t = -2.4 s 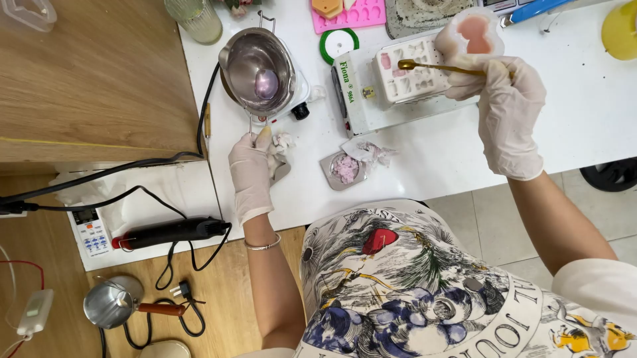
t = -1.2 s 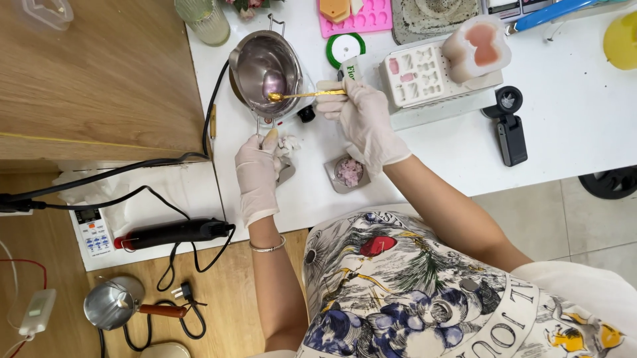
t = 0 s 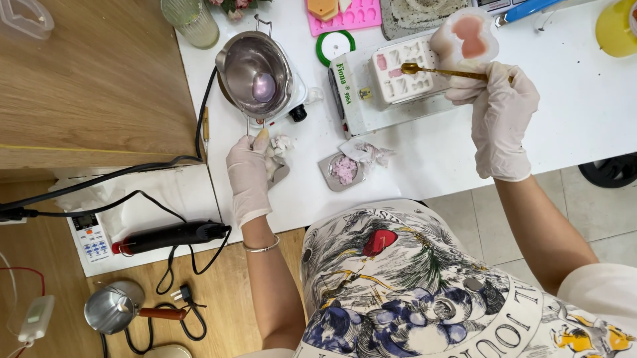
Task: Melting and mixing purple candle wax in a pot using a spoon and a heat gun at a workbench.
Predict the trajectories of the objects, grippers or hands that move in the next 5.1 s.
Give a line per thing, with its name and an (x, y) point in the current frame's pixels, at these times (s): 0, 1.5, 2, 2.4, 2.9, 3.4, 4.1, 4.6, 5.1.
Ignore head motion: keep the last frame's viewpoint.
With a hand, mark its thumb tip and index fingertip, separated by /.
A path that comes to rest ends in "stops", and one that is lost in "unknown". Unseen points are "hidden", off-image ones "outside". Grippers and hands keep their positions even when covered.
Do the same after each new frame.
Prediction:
long gold spoon: (455, 74) (295, 90) (340, 80) (440, 66) (441, 70) (370, 81) (297, 92) (337, 82) (438, 70)
right hand: (501, 62)/(482, 73) (317, 71)/(299, 82) (389, 63)/(358, 71) (491, 55)/(462, 60) (486, 65)/(460, 68) (405, 90)/(388, 80) (324, 75)/(308, 85) (386, 63)/(353, 73) (488, 60)/(461, 66)

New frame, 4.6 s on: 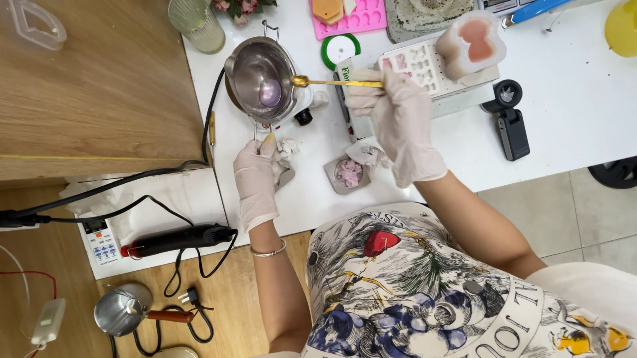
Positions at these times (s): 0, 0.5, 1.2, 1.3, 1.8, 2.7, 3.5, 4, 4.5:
long gold spoon: (343, 84) (445, 71) (446, 74) (443, 75) (309, 89) (317, 93) (447, 75) (439, 78) (431, 77)
right hand: (393, 64)/(360, 75) (496, 61)/(468, 67) (488, 71)/(464, 73) (480, 76)/(460, 75) (330, 89)/(314, 82) (354, 80)/(328, 86) (498, 70)/(475, 76) (475, 81)/(455, 76) (457, 92)/(453, 81)

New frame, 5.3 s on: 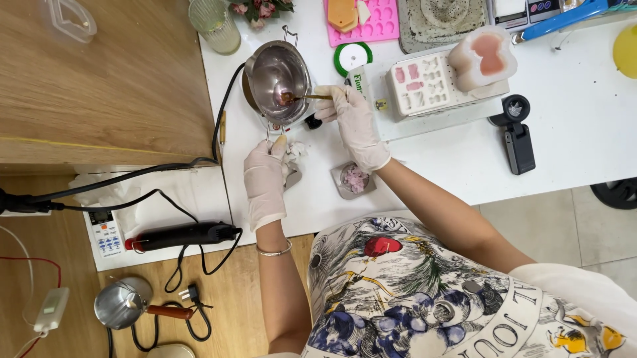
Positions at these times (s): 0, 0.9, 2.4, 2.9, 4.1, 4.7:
long gold spoon: (317, 96) (423, 105) (332, 103) (311, 97) (445, 107) (437, 110)
right hand: (336, 89)/(320, 91) (469, 105)/(439, 102) (360, 106)/(347, 96) (336, 78)/(319, 89) (496, 105)/(469, 107) (474, 117)/(461, 114)

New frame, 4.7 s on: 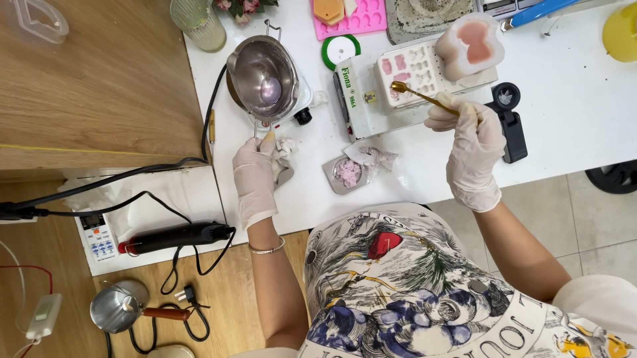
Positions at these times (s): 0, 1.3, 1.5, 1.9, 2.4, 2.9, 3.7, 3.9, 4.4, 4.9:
long gold spoon: (430, 99) (302, 96) (303, 100) (360, 99) (435, 101) (431, 102) (429, 97) (425, 100) (309, 85) (302, 101)
right hand: (468, 105)/(454, 103) (324, 82)/(307, 90) (330, 87)/(312, 95) (406, 93)/(374, 96) (483, 105)/(454, 100) (478, 109)/(455, 106) (472, 115)/(451, 106) (464, 117)/(446, 108) (328, 78)/(312, 79) (331, 84)/(316, 92)

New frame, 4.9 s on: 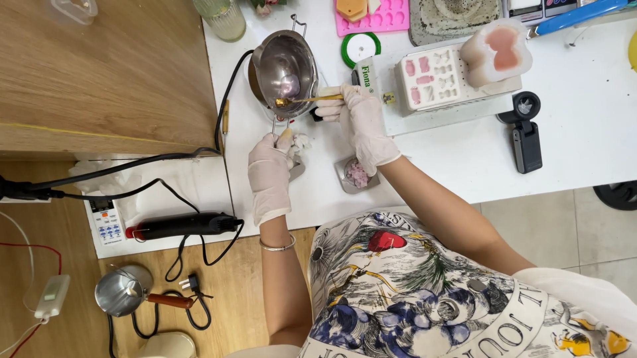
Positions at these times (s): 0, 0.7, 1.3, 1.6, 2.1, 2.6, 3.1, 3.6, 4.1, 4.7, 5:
long gold spoon: (317, 98) (456, 96) (460, 108) (440, 106) (323, 78) (322, 101) (434, 104) (465, 114) (442, 113) (322, 93) (316, 104)
right hand: (348, 83)/(332, 90) (508, 99)/(482, 98) (500, 120)/(482, 116) (486, 127)/(470, 119) (341, 78)/(327, 74) (358, 87)/(341, 92) (488, 109)/(458, 103) (512, 123)/(488, 117) (471, 146)/(464, 131) (344, 88)/(327, 89) (346, 94)/(327, 97)

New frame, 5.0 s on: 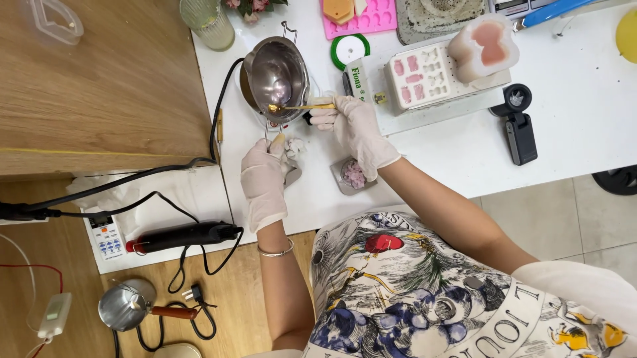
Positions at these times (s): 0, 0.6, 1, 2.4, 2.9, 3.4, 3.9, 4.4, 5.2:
long gold spoon: (310, 106) (416, 93) (456, 104) (313, 97) (345, 102) (457, 106) (453, 109) (448, 110) (316, 87)
right hand: (339, 94)/(320, 99) (467, 94)/(435, 92) (505, 108)/(479, 106) (337, 83)/(318, 93) (391, 94)/(362, 96) (508, 109)/(478, 105) (495, 124)/(477, 117) (481, 131)/(469, 122) (335, 85)/(320, 84)

